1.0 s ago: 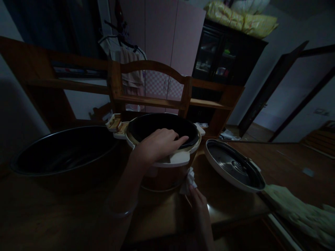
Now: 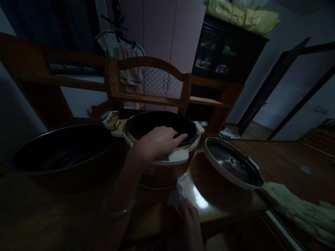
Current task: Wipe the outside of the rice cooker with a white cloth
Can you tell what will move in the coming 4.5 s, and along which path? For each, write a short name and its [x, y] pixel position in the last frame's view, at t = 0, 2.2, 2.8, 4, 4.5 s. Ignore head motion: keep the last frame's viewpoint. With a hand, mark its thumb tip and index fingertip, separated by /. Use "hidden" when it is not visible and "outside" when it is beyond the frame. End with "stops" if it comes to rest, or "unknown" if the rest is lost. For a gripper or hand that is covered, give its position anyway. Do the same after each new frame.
white cloth: [178, 192] [187, 179] [197, 185] [158, 181] [158, 184]
left hand: [177, 140]/[184, 136] [180, 139]/[185, 138] [180, 139]/[185, 137] [185, 137]/[181, 140] [185, 137]/[180, 139]
right hand: [179, 217]/[180, 200] [184, 203]/[182, 187] [196, 209]/[197, 195] [158, 198]/[155, 177] [164, 203]/[154, 182]

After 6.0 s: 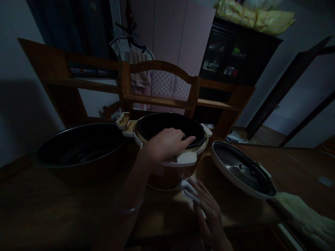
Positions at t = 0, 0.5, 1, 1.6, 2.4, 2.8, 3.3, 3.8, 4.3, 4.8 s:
white cloth: [189, 190] [203, 166] [185, 176] [208, 150] [209, 148] [209, 148] [209, 148] [203, 158] [197, 172] [195, 180]
right hand: [195, 205]/[187, 189] [200, 180]/[200, 166] [185, 193]/[185, 174] [209, 156]/[203, 148] [214, 152]/[204, 148] unknown

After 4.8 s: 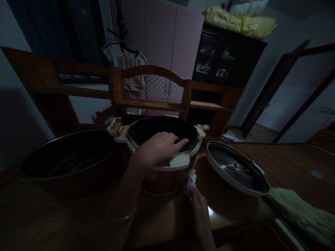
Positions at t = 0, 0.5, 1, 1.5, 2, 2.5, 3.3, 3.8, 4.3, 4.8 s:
white cloth: [191, 182] [185, 198] [203, 150] [199, 161] [206, 173] [201, 155] [196, 172] [208, 171] [200, 165] [187, 190]
right hand: [192, 188]/[189, 183] [193, 211]/[191, 199] [205, 158]/[199, 152] [196, 174]/[195, 160] [215, 183]/[206, 180] [201, 163]/[198, 154] [198, 180]/[193, 171] [216, 182]/[210, 175] [202, 173]/[195, 166] [196, 203]/[193, 195]

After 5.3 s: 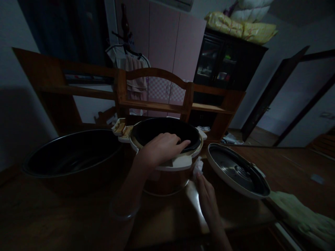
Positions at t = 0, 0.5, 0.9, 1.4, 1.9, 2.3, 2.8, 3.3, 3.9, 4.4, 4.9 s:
white cloth: [198, 169] [191, 182] [190, 197] [193, 181] [188, 189] [201, 174] [189, 189] [209, 170] [164, 184] [163, 188] [160, 193]
right hand: [200, 175]/[195, 166] [188, 203]/[188, 187] [194, 217]/[195, 203] [198, 189]/[190, 182] [192, 198]/[187, 191] [203, 184]/[198, 178] [188, 209]/[188, 197] [211, 182]/[206, 173] [167, 203]/[164, 183] [164, 207]/[160, 185] [166, 214]/[158, 191]

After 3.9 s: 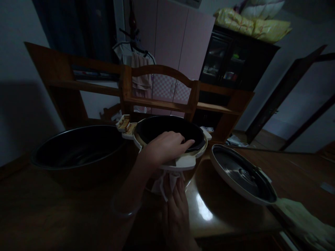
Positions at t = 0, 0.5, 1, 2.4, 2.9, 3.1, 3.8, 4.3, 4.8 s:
white cloth: [166, 183] [165, 187] [162, 192] [164, 209] [176, 208] [200, 194] [190, 189] [165, 214] [204, 187]
right hand: [168, 203]/[166, 182] [165, 206]/[162, 184] [167, 213]/[160, 189] [174, 226]/[158, 207] [185, 220]/[171, 204] [208, 203]/[200, 192] [196, 204]/[192, 193] [174, 241]/[172, 216] [209, 209]/[204, 190]

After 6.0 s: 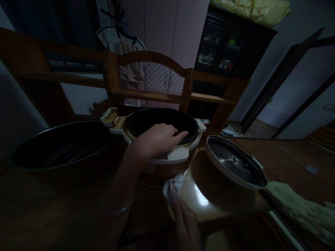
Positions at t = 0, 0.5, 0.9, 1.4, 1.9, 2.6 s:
white cloth: [173, 188] [188, 171] [198, 159] [187, 176] [178, 184] [170, 189]

